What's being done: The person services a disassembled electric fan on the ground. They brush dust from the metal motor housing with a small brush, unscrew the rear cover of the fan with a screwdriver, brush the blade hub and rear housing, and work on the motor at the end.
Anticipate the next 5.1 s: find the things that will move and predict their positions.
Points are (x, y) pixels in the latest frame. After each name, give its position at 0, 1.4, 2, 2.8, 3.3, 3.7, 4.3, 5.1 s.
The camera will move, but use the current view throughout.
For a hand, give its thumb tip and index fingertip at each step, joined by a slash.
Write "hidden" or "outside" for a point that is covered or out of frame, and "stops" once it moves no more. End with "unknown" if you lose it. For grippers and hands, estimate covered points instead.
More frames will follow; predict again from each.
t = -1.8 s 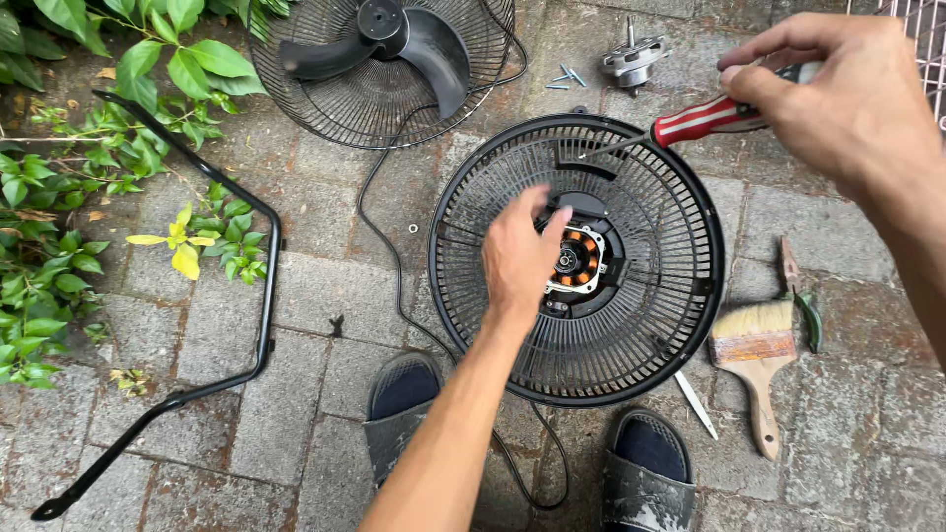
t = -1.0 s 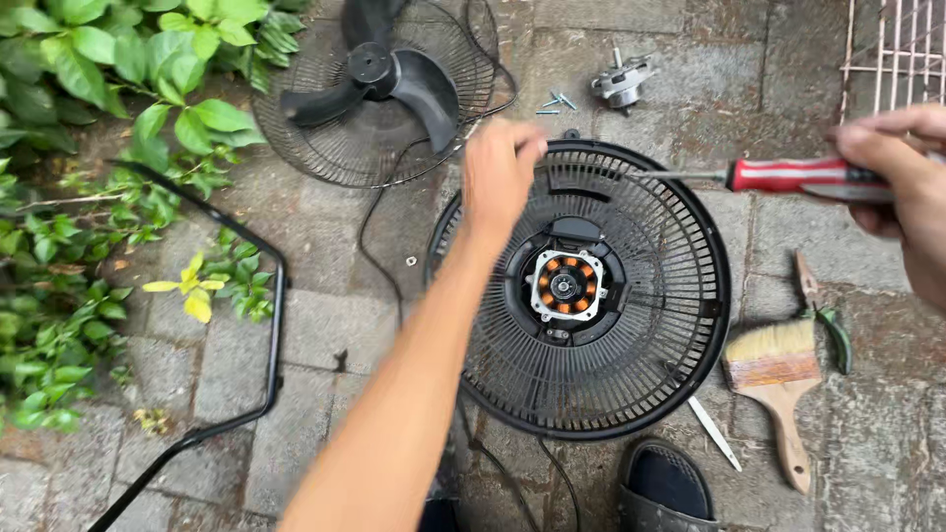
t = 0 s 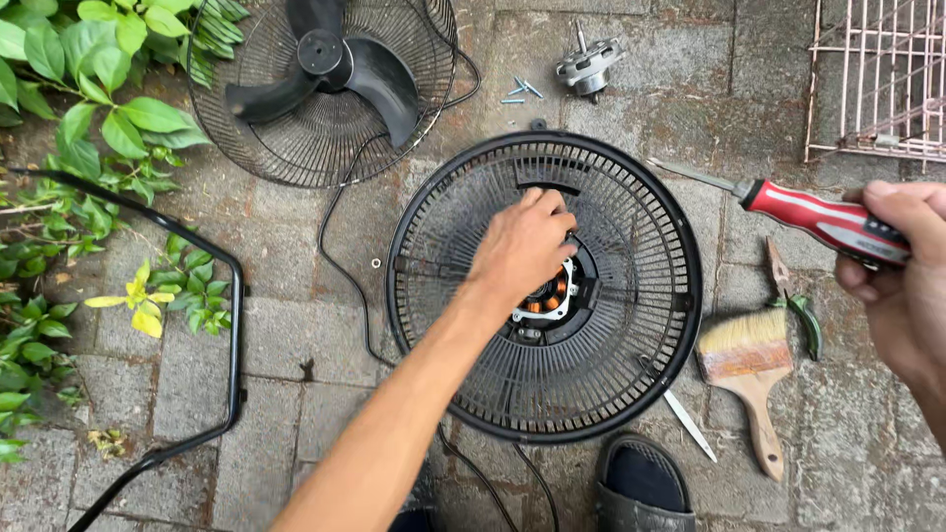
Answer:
red and white screwdriver: (791, 207) (797, 220) (714, 212) (704, 268) stops
white toothbrush: (684, 418) (684, 418) (684, 418) (671, 397) (699, 363) hidden hidden hidden
small curved black plastic cover: (548, 225) (548, 225) (548, 225) (532, 171) (506, 41) hidden hidden hidden
left hand: (574, 248)/(566, 230) (505, 117)/(503, 109) (541, 211)/(540, 192) (535, 182)/(527, 157) (485, 61)/(527, 53) outside outside unknown
right hand: (886, 196)/(881, 214) (885, 247)/(867, 245) (737, 232)/(735, 210) (675, 389)/(687, 367) (699, 342)/(708, 326) unknown

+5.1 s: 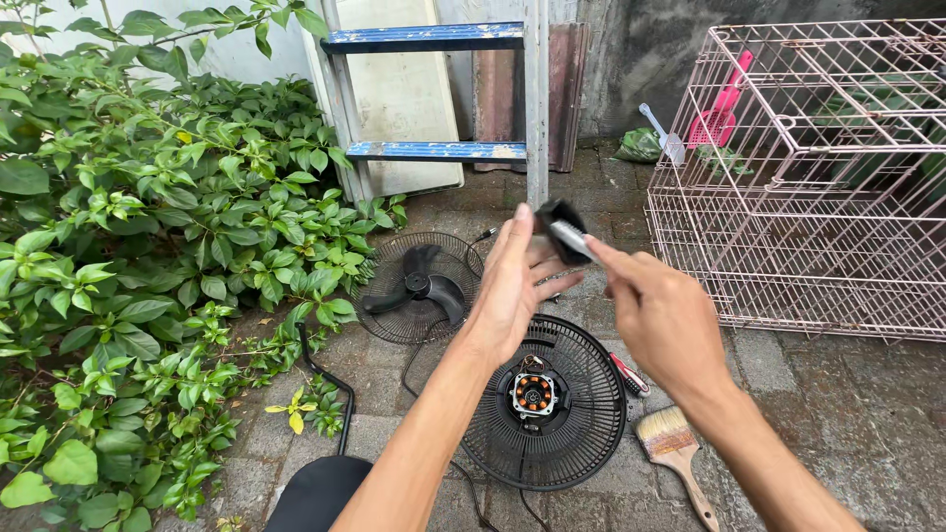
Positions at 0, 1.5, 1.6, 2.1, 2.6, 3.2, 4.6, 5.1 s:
white toothbrush: (585, 247) (567, 288) (581, 272) (578, 268) (557, 282) (569, 264) (592, 262) (586, 266)
small curved black plastic cover: (563, 231) (544, 234) (549, 230) (550, 231) (559, 236) (561, 228) stops
left hand: (515, 211)/(553, 220) (505, 232)/(541, 193) (509, 234)/(543, 193) (511, 235)/(544, 194) (511, 233)/(544, 193) (517, 217)/(557, 193) (536, 213)/(503, 154) (522, 223)/(553, 187)
right hand: (612, 278)/(592, 239) (586, 306)/(566, 315) (598, 295)/(585, 303) (584, 296)/(569, 297) (578, 296)/(561, 306) (593, 278)/(595, 270) (627, 277)/(623, 288) (596, 291)/(582, 307)

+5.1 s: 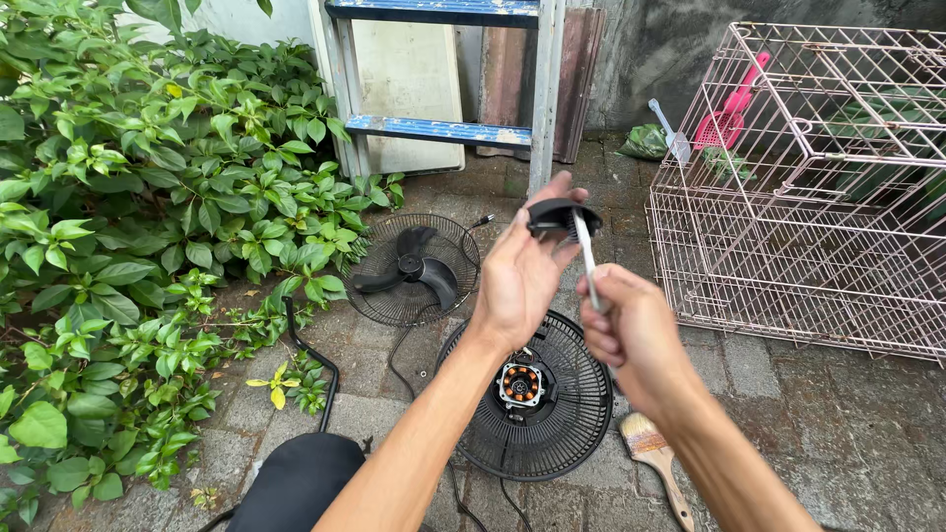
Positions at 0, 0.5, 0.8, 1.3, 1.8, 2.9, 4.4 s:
white toothbrush: (588, 259) (568, 269) (557, 270) (551, 272) (576, 254) (589, 250) (598, 285)
small curved black plastic cover: (562, 217) (551, 220) (553, 224) (563, 232) (542, 227) (567, 254) (567, 249)
left hand: (524, 209)/(559, 175) (512, 210)/(552, 176) (518, 215)/(555, 181) (520, 220)/(559, 187) (506, 215)/(548, 197) (539, 221)/(580, 222) (558, 225)/(580, 233)
right hand: (594, 285)/(578, 301) (577, 285)/(567, 307) (573, 294)/(558, 307) (578, 287)/(567, 305) (599, 274)/(595, 300) (610, 260)/(620, 263) (624, 297)/(622, 314)

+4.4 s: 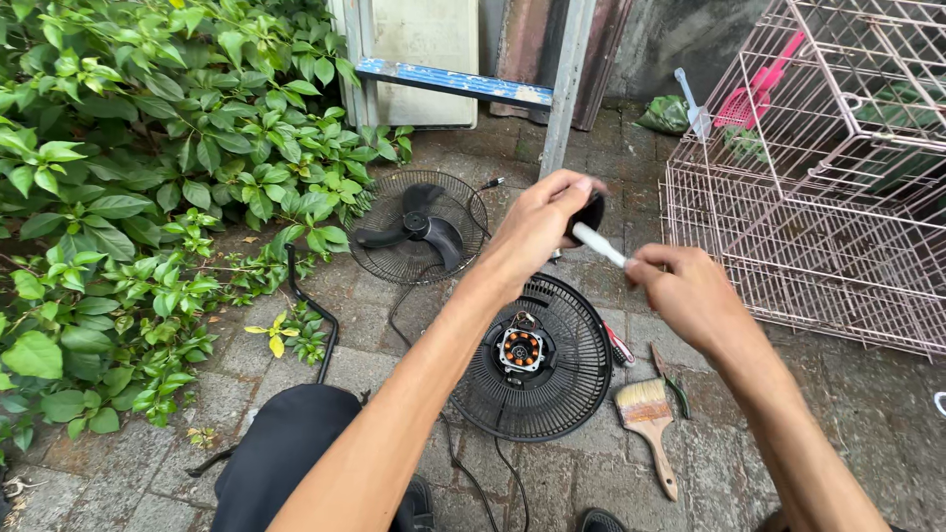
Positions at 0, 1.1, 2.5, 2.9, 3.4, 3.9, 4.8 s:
white toothbrush: (612, 253) (585, 237) (663, 190) (659, 196) (600, 226) (667, 203) (654, 212)
small curved black plastic cover: (587, 213) (582, 194) (570, 173) (575, 188) (570, 176) (569, 186) (578, 198)
left hand: (581, 186)/(602, 197) (545, 180)/(588, 159) (547, 170)/(547, 117) (558, 208)/(514, 92) (558, 209)/(495, 83) (579, 240)/(514, 66) (592, 248)/(534, 85)
right hand: (639, 266)/(634, 284) (598, 260)/(589, 286) (670, 222)/(646, 247) (669, 226)/(652, 254) (626, 247)/(617, 275) (687, 225)/(678, 246) (679, 228)/(669, 259)

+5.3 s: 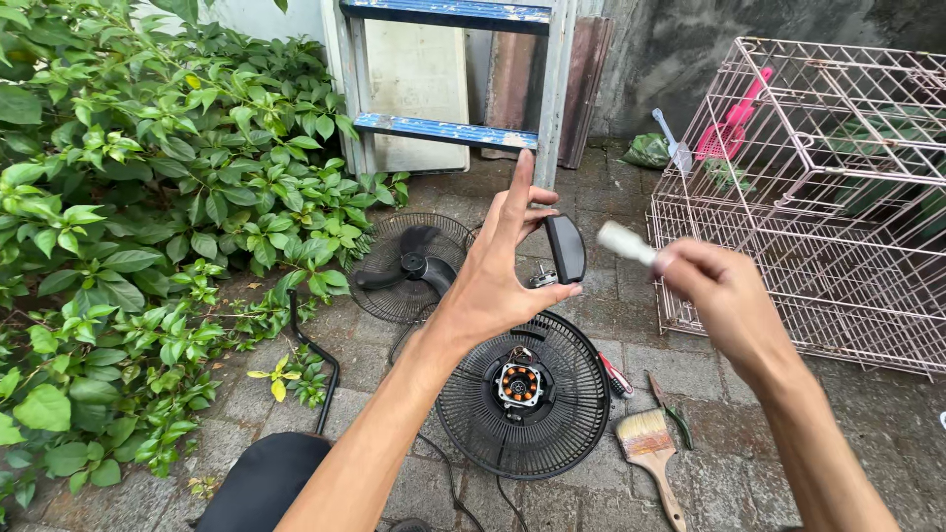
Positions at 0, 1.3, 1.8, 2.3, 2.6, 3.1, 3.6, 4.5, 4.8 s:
white toothbrush: (639, 250) (605, 242) (620, 235) (630, 237) (658, 230) (605, 248) (613, 240) (647, 229) (628, 240)
small curved black plastic cover: (565, 248) (548, 226) (541, 220) (537, 217) (536, 213) (544, 224) (544, 226) (552, 225) (553, 228)
left hand: (577, 297)/(523, 151) (506, 213)/(517, 181) (499, 207)/(549, 196) (496, 203)/(549, 208) (498, 203)/(551, 213) (514, 212)/(534, 191) (506, 210)/(554, 200) (517, 220)/(551, 170) (525, 229)/(535, 167)
right hand: (658, 264)/(646, 283) (628, 260)/(624, 262) (637, 257)/(625, 271) (651, 256)/(638, 274) (680, 250)/(664, 267) (629, 268)/(617, 284) (631, 262)/(620, 282) (667, 250)/(652, 276) (654, 263)/(640, 282)

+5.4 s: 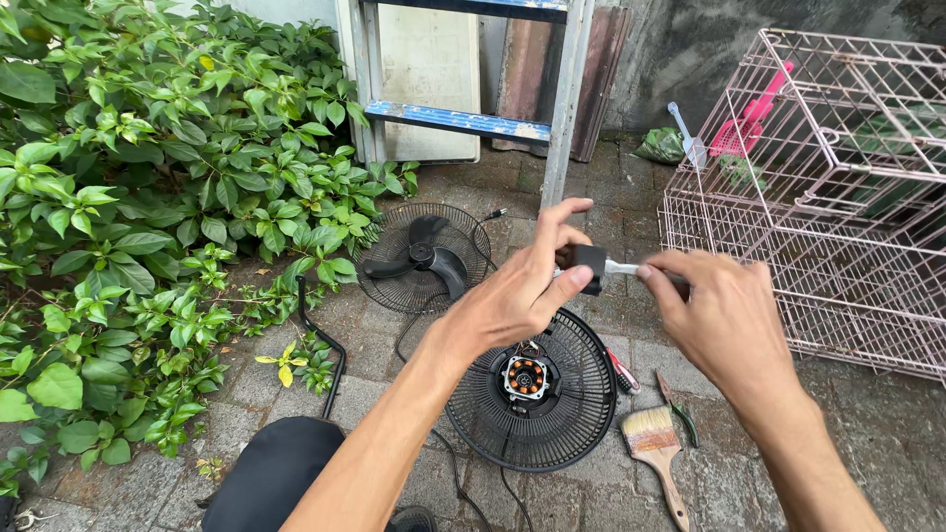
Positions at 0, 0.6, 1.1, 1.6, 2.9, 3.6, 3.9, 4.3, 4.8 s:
white toothbrush: (628, 269) (643, 243) (648, 228) (613, 262) (629, 243) (609, 286) (625, 252) (611, 299) (596, 267)
small curved black plastic cover: (585, 267) (559, 232) (550, 220) (564, 243) (573, 235) (561, 247) (578, 261) (571, 262) (555, 246)
left hand: (585, 266)/(579, 202) (551, 236)/(549, 166) (535, 215)/(534, 141) (561, 246)/(562, 162) (581, 279)/(534, 140) (567, 293)/(530, 154) (578, 313)/(554, 162) (573, 311)/(532, 159) (528, 229)/(551, 218)
right hand: (646, 273)/(652, 268) (662, 247)/(668, 245) (675, 239)/(672, 250) (633, 266)/(637, 269) (663, 259)/(660, 272) (635, 288)/(626, 304) (640, 256)/(639, 253) (626, 297)/(626, 317) (628, 275)/(633, 271)

